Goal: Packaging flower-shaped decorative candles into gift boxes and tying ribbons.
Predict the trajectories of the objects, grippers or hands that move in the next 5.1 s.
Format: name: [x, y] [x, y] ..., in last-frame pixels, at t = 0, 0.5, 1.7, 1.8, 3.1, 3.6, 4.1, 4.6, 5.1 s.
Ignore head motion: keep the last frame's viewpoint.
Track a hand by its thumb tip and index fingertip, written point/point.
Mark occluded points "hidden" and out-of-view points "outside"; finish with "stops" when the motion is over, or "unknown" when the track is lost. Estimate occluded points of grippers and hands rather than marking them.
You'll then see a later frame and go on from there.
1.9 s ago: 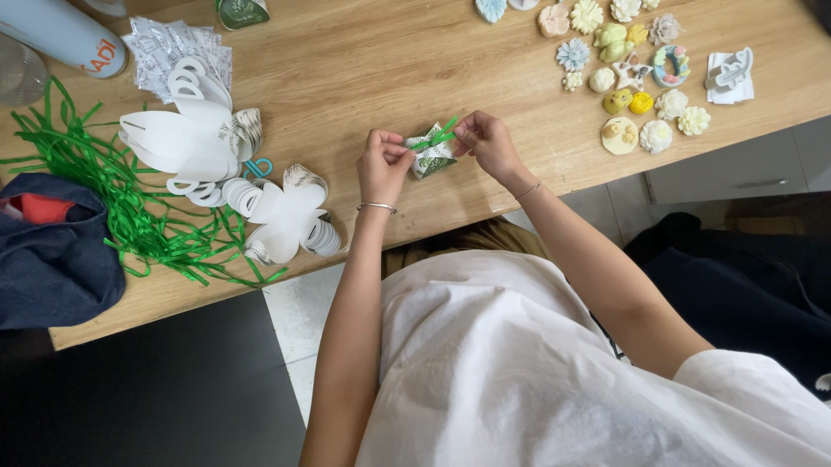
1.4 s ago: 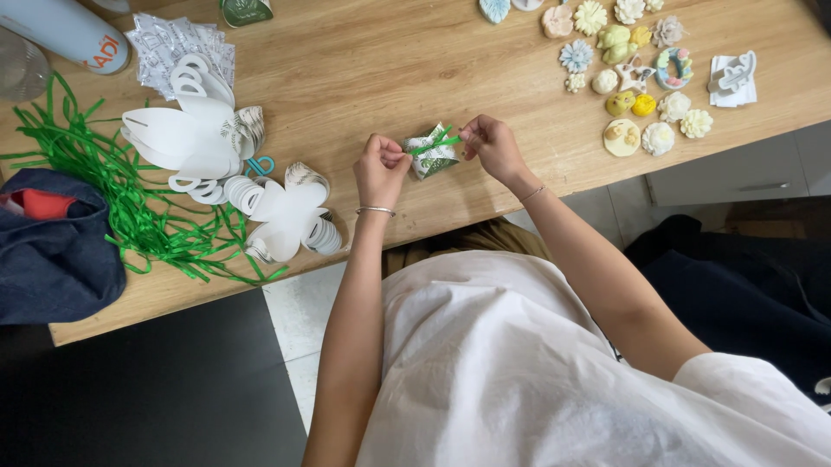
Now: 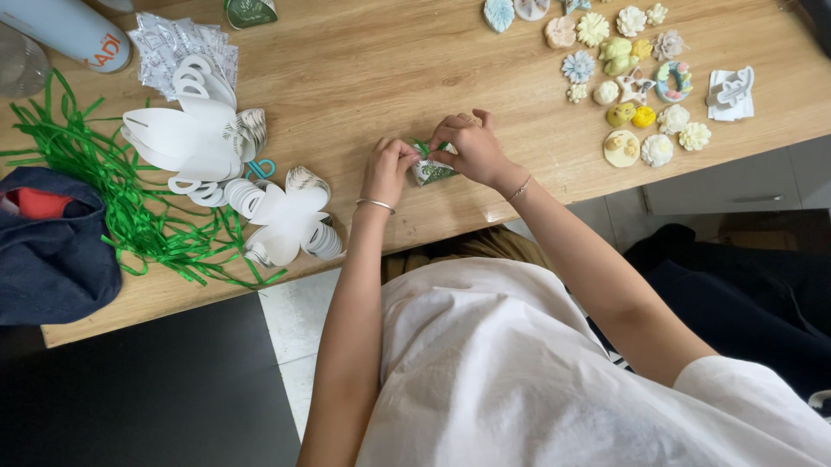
green and white gift box with ribbon bow: [431, 163] [429, 161] [429, 162] [426, 154] outside stops
green and white foldable paper gift box: [287, 219] [287, 219] [287, 219] [287, 219] [274, 201] [291, 211] [313, 228] [404, 175] [409, 162]
left hand: [415, 156]/[409, 155] [399, 161]/[383, 145] [402, 186]/[396, 174] [393, 209]/[390, 202] [331, 242]/[307, 220] [296, 225]/[291, 208] [326, 217]/[322, 211] [416, 214]/[421, 209] [351, 96]/[344, 87]
right hand: [432, 160]/[435, 151] [431, 163]/[431, 135] [440, 165]/[442, 144] [438, 144]/[438, 135] outside [418, 141]/[411, 136] [418, 176]/[409, 171] [444, 169]/[445, 143] [459, 159]/[457, 144]

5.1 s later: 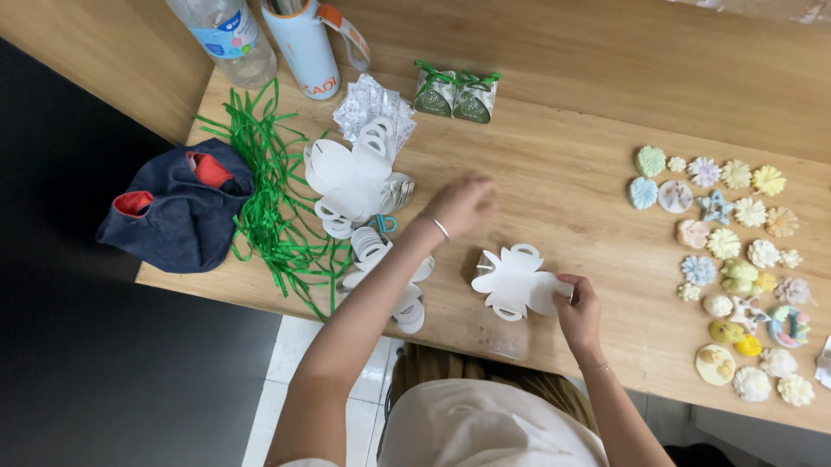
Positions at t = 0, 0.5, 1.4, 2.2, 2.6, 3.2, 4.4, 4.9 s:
green and white foldable paper gift box: [519, 283] [546, 280] stops
small clear printed plastic bag: hidden [377, 104] [563, 237] [563, 291] [591, 291] [592, 278] [588, 323] [562, 295]
left hand: [496, 207]/[493, 196] [439, 121]/[404, 94] [548, 256]/[499, 193] [574, 307]/[579, 248] [584, 282]/[575, 278] [608, 314]/[595, 307] [582, 365]/[621, 276] [565, 326]/[579, 257]
right hand: [558, 294]/[561, 281] [559, 290]/[577, 273] [581, 258]/[617, 236] [569, 293]/[568, 288] [593, 292]/[597, 294] [615, 289]/[612, 283] [572, 321]/[577, 302] [620, 265]/[614, 259]

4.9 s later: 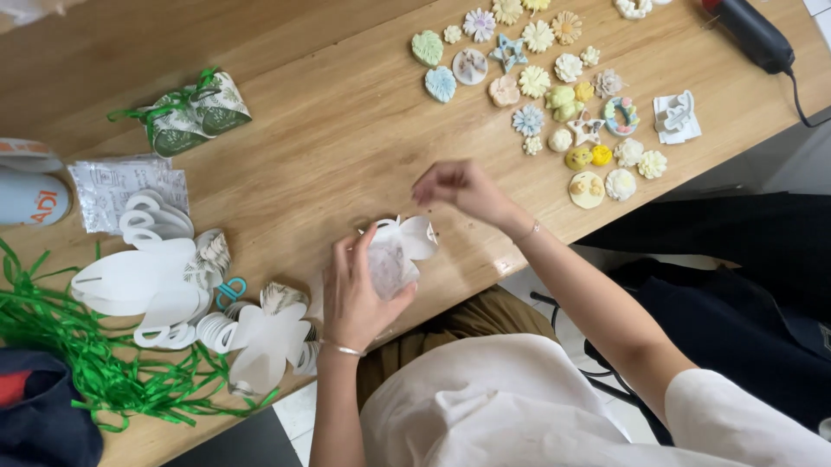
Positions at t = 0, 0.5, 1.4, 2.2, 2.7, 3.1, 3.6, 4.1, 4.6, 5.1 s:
small clear printed plastic bag: [387, 266] [376, 266] [377, 282] [361, 296] [362, 294] [355, 284] [373, 263] [399, 266] [371, 260] [361, 255]
light blue heart-shaped flower candle: [440, 84] [433, 62] [427, 116] [413, 174] [412, 195] [401, 204] [381, 250] [399, 278] [394, 261] [385, 251]
left hand: [410, 288]/[374, 223] [406, 279]/[356, 225] [409, 294]/[354, 239] [400, 305]/[335, 255] [399, 305]/[338, 253] [388, 294]/[321, 234] [399, 290]/[341, 218] [412, 305]/[383, 220] [366, 268]/[292, 234] [361, 258]/[357, 236]
right hand: [424, 194]/[418, 190] [425, 79]/[445, 49] [402, 139]/[441, 79] [445, 148]/[395, 132] [448, 157]/[405, 162] [429, 173]/[399, 189] [402, 244]/[392, 209] [410, 255]/[391, 221] [420, 255]/[399, 205] [414, 236]/[407, 204]

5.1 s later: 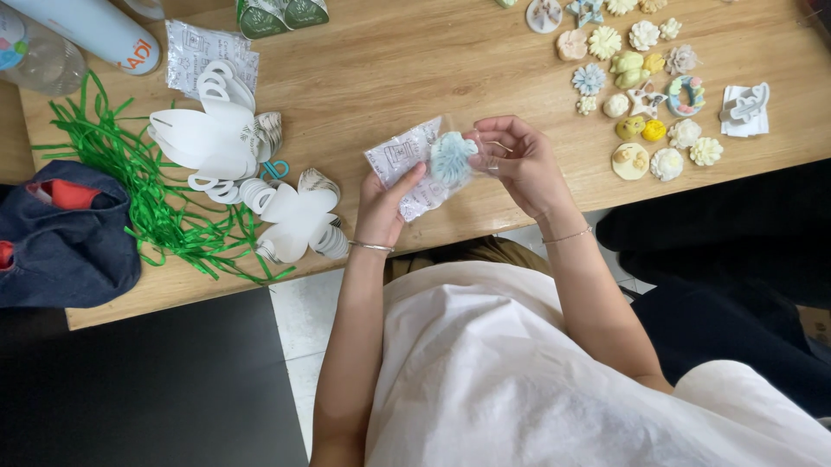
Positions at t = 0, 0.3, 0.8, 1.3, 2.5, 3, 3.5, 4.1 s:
small clear printed plastic bag: [422, 166] [432, 174] [423, 159] [424, 155] [454, 172] [463, 175] [444, 167] [448, 195]
light blue heart-shaped flower candle: [452, 158] [444, 175] [421, 160] [415, 169] [460, 183] [468, 193] [455, 181] [457, 196]
left hand: [421, 168]/[421, 149] [422, 163]/[427, 152] [419, 170]/[418, 147] [426, 166]/[425, 149] [459, 197]/[392, 118] [467, 211]/[460, 157] [453, 200]/[438, 148] [450, 215]/[439, 177]
right hand: [479, 157]/[480, 126] [462, 169]/[465, 135] [507, 120]/[505, 101] [451, 177]/[463, 113] [483, 145]/[485, 144] [484, 142]/[490, 125] [483, 153]/[475, 143] [482, 178]/[476, 168]

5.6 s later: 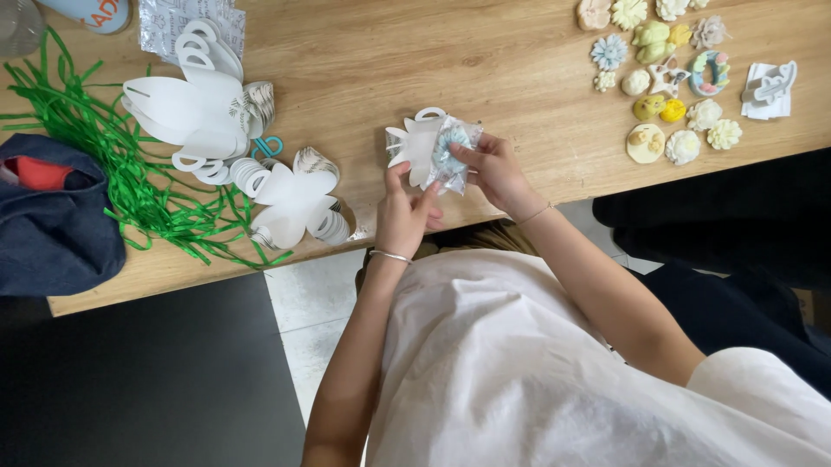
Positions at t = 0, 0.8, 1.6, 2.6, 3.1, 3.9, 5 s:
green and white foldable paper gift box: [418, 145] [436, 149] [439, 150] [425, 148] [423, 143] [427, 150] [429, 148]
small clear printed plastic bag: [454, 154] [432, 146] [428, 148] hidden hidden hidden hidden
light blue heart-shaped flower candle: [452, 152] [432, 146] [428, 147] hidden hidden hidden hidden
left hand: [435, 183]/[413, 170] [428, 154]/[420, 104] [425, 159]/[408, 117] [421, 183]/[401, 120] [425, 165]/[408, 133] [436, 171]/[421, 137] [430, 162]/[420, 143]
right hand: [455, 144]/[448, 142] [428, 147]/[449, 131] [447, 230]/[440, 180] [436, 139]/[435, 131] [438, 143]/[427, 117] [435, 155]/[432, 141] [440, 157]/[435, 126]

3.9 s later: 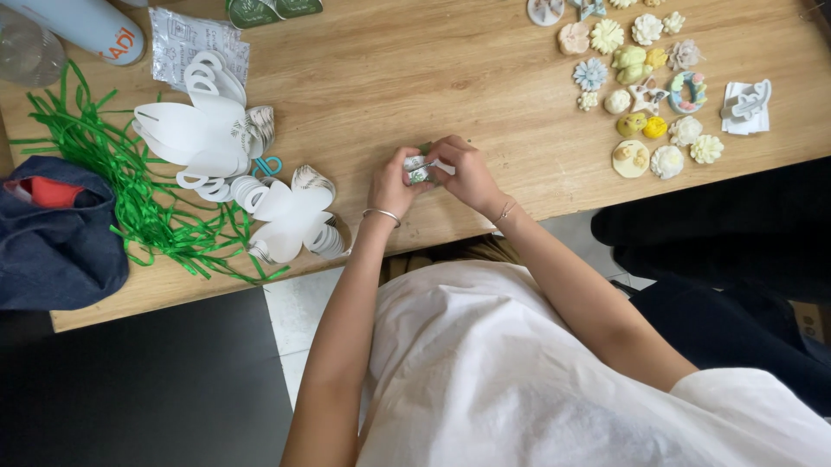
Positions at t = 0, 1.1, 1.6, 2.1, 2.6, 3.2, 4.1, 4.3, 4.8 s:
green and white foldable paper gift box: [421, 169] [424, 165] [425, 164] [397, 175] [387, 182] [387, 184] [410, 168] stops
green ribbon strand: hidden hidden hidden hidden hidden [126, 194] [454, 186] [467, 219] [431, 215]
left hand: [431, 187]/[417, 154] [425, 179]/[415, 160] [424, 180]/[412, 156] [404, 204]/[385, 176] [149, 217]/[130, 217] [139, 179]/[128, 189] [418, 231]/[415, 237] [430, 239]/[420, 237] [424, 193]/[413, 179]
right hand: [429, 171]/[426, 159] [435, 173]/[429, 143] [426, 177]/[425, 157] [409, 175]/[405, 165] [401, 182]/[397, 174] [400, 189]/[394, 176] [450, 157]/[427, 178] [466, 150]/[461, 168] [422, 210]/[423, 198]

